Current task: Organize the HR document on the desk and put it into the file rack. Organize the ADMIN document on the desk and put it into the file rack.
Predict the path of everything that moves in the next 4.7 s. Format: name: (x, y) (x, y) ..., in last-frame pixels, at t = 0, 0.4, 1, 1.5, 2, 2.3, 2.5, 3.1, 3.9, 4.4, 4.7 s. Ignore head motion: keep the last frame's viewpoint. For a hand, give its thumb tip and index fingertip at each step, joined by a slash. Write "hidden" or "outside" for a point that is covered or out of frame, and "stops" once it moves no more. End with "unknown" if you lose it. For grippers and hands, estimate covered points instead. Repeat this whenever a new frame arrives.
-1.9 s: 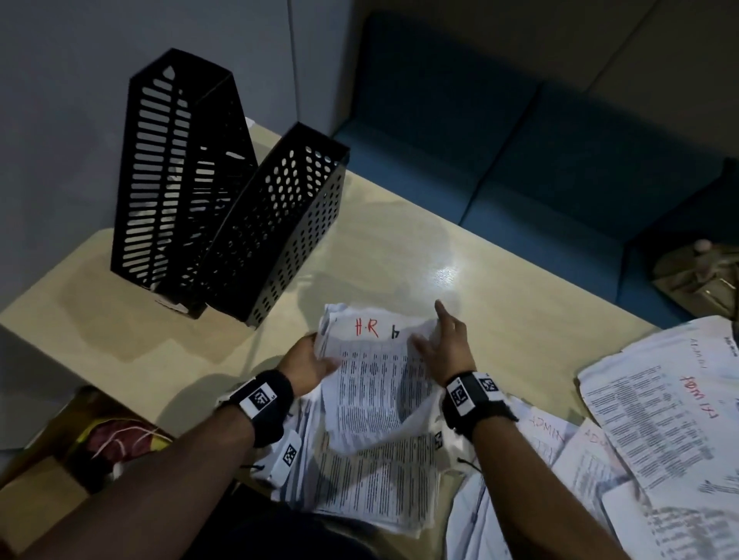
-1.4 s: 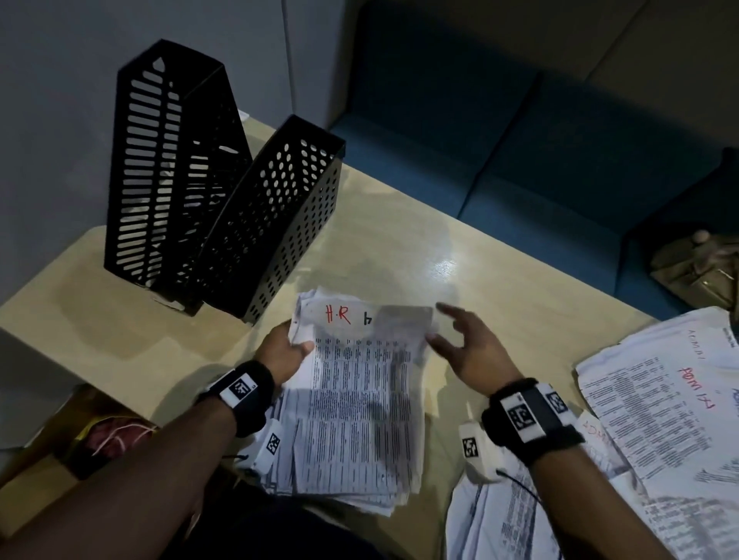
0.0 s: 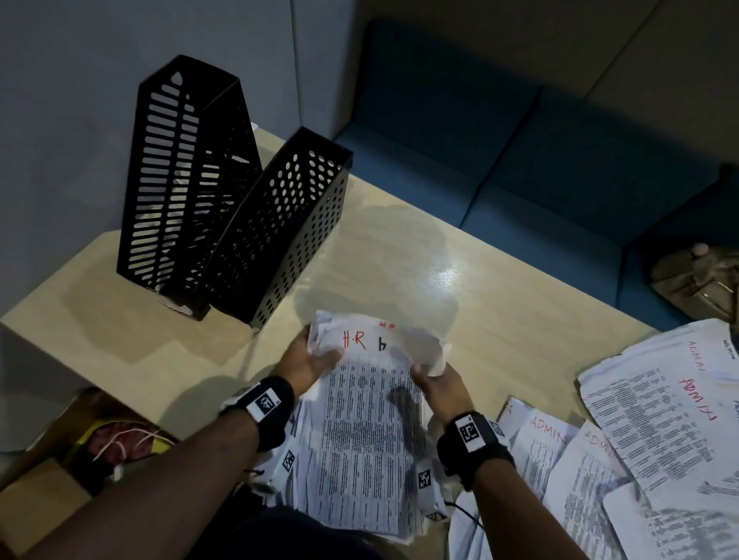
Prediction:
stack of HR papers: (364, 421) (430, 284) (406, 311) (202, 146) (246, 154) (264, 165) (274, 172) (289, 201) (343, 237) hidden hidden
stack of ADMIN papers: (670, 418) (670, 418) (670, 418) (670, 418) (670, 418) (670, 418) (670, 418) (670, 418) (670, 418) (670, 418) (694, 471)
left hand: (345, 348)/(338, 325) (385, 278)/(379, 246) (355, 319)/(340, 328) (142, 213)/(93, 213) (210, 216)/(201, 181) unknown
right hand: (410, 359)/(416, 355) (482, 265)/(500, 269) (437, 304)/(449, 303) (266, 257)/(279, 199) (250, 204)/(269, 151) unknown

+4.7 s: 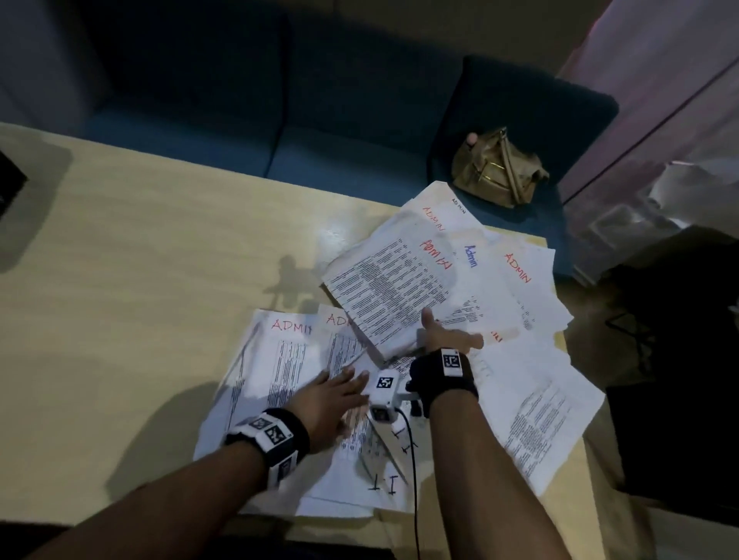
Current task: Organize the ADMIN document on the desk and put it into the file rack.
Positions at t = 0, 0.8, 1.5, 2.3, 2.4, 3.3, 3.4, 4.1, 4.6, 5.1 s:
stack of ADMIN papers: (394, 303) (364, 370) (346, 373) (327, 379) (326, 380) (318, 377) (311, 370) (313, 387) (323, 403) (315, 407)
sheets marked ADMIN and I.T: hidden (473, 363) (473, 363) (459, 373) (457, 376) (510, 301) (514, 302) (333, 349) (323, 385) (312, 401)
sheets with red ADMIN headings: (514, 289) (514, 289) (514, 289) (514, 289) (514, 289) (514, 289) (514, 289) (514, 289) (514, 289) (436, 320)
left hand: (349, 420)/(375, 387) (312, 324)/(310, 312) (317, 350)/(307, 337) (294, 354)/(275, 332) (295, 351)/(273, 333) (273, 338)/(267, 333) (262, 333)/(261, 345) (272, 348)/(286, 329) (309, 361)/(307, 327) (279, 351)/(275, 324)

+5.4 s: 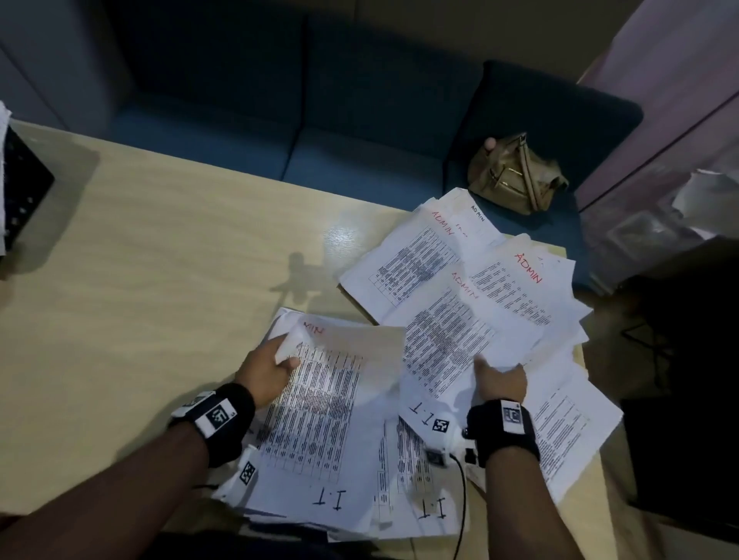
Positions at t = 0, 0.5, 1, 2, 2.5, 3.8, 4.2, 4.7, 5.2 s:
stack of ADMIN papers: (326, 416) (315, 407) (313, 402) (280, 403) (323, 397) (342, 435) (320, 425) (285, 438) (299, 425)
sheets marked ADMIN and I.T: (327, 416) (315, 408) (313, 403) hidden hidden hidden hidden hidden hidden
sheets with red ADMIN headings: (462, 335) (471, 361) (481, 339) (370, 358) (325, 394) (339, 438) (312, 432) (262, 450) (279, 436)
small pile of ADMIN / I.T sheets: (418, 491) (418, 491) (418, 491) hidden hidden (376, 360) (362, 339) (318, 346) (347, 321)
left hand: (295, 358)/(296, 339) (279, 354)/(282, 340) (276, 345)/(278, 328) (273, 332)/(279, 346) (295, 338)/(285, 309) (297, 397)/(326, 386) (284, 365)/(278, 367) (244, 375)/(243, 362) (256, 367)/(255, 355)
right hand: (479, 354)/(516, 370) (519, 382)/(532, 375) (529, 345)/(544, 338) (434, 333)/(437, 340) (384, 342)/(398, 362) (437, 375)/(458, 357) (430, 361)/(426, 351) (371, 365)/(390, 347) (407, 317)/(410, 311)

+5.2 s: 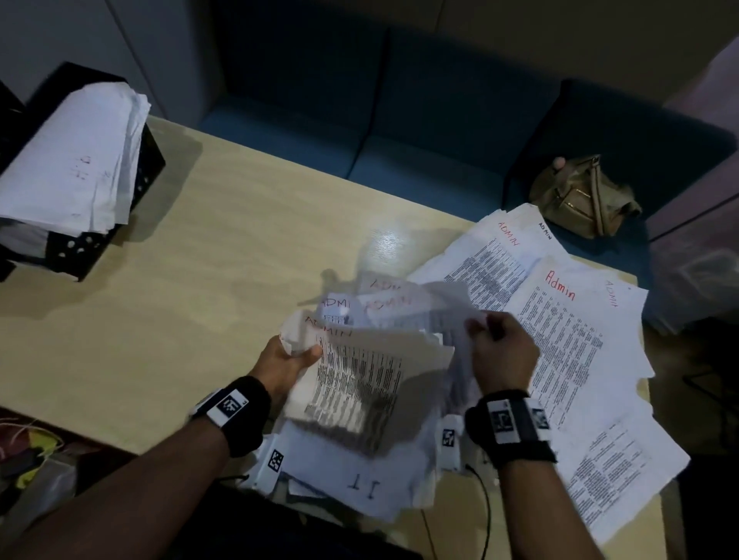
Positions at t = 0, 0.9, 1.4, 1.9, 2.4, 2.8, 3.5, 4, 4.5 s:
stack of ADMIN papers: (358, 410) (358, 373) (352, 374) (355, 394) (308, 384) (335, 378) (357, 375) (360, 372) (363, 385)
sheets with red ADMIN headings: (358, 410) (358, 373) hidden hidden hidden hidden hidden hidden hidden
small pile of ADMIN / I.T sheets: (416, 318) (548, 309) (446, 365) (359, 392) (308, 382) (335, 375) (357, 373) (357, 366) hidden
sheets with red Admin heading: (560, 346) (560, 346) (560, 346) (560, 346) (560, 346) (560, 346) (556, 356) (520, 352) (406, 374)
left hand: (323, 349)/(325, 338) (319, 320)/(317, 312) (344, 319)/(348, 315) (309, 322)/(318, 323) (268, 353)/(261, 339) (297, 343)/(288, 333) (323, 339)/(311, 322) (330, 332)/(327, 318) (315, 305)/(311, 321)
right hand: (474, 321)/(476, 316) outside (535, 301)/(530, 308) (416, 323)/(428, 320) (374, 358)/(393, 337) (482, 329)/(485, 336) (592, 367)/(624, 361) (573, 351)/(556, 347) (443, 345)/(448, 358)

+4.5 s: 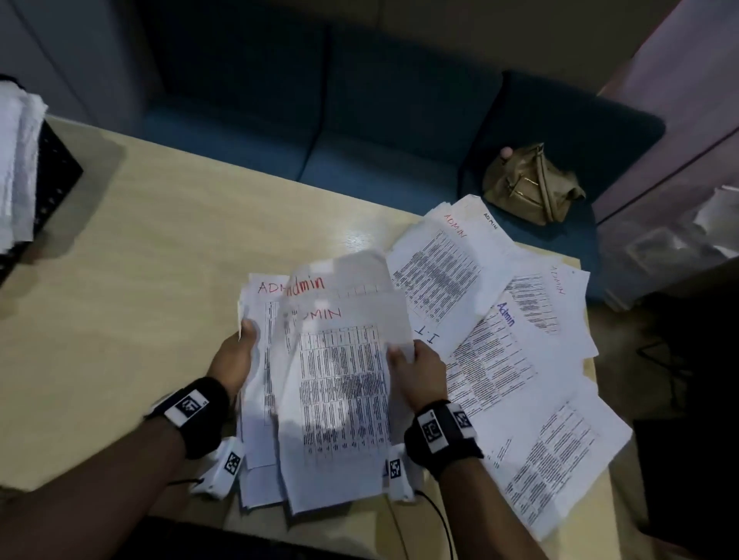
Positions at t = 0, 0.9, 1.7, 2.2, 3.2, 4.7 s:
stack of ADMIN papers: (312, 393) (308, 430) (305, 426) (310, 428) (309, 393) (292, 420)
sheets with red Admin heading: (341, 381) (284, 424) (289, 396) (296, 391) hidden hidden
printed ADMIN / I.T sheets: (441, 275) (441, 275) (428, 272) (435, 273) (306, 377) (296, 411)
left hand: (252, 314)/(255, 331) (271, 366)/(280, 360) (285, 326)/(297, 314) (275, 338)/(287, 330) (265, 302)/(266, 301) (290, 345)/(296, 323)
right hand: (390, 344)/(398, 356) (360, 335)/(385, 295) (366, 301)/(373, 289) (436, 313)/(474, 316) (353, 394)/(386, 349) (352, 337)/(357, 320)

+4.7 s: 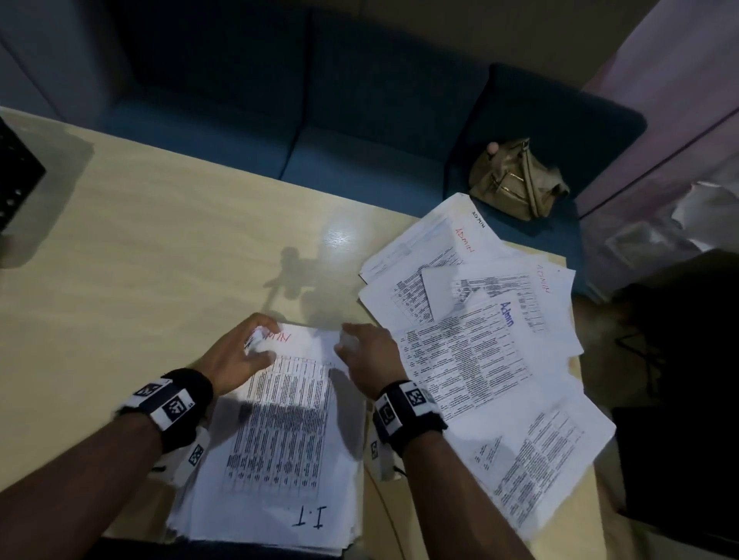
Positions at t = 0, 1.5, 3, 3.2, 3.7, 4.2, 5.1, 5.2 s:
stack of ADMIN papers: (279, 433) (320, 414) (320, 416) (321, 420) (313, 448) (313, 445) (264, 423) (264, 425)
printed ADMIN / I.T sheets: (283, 430) (320, 411) hidden hidden hidden hidden hidden hidden
sheets with blue Admin heading: (473, 369) (448, 404) (342, 408) (325, 429) (311, 455) (315, 449) (257, 430) (256, 432)
sheet with faint red ADMIN heading: (514, 294) (514, 294) (514, 294) (514, 294) (439, 309) (463, 328) (411, 333) (406, 333)
left hand: (276, 354)/(282, 332) (293, 349)/(295, 321) (296, 332)/(292, 319) (311, 348)/(301, 323) (306, 362)/(326, 339) (298, 368)/(312, 339) (231, 357)/(241, 320) (231, 361)/(242, 322)
right hand: (340, 344)/(345, 326) (502, 396)/(522, 374) (410, 373)/(415, 366) (392, 347)/(420, 336) (405, 336)/(412, 331) (482, 362)/(504, 359) (433, 366)/(466, 356) (423, 357)/(467, 350)

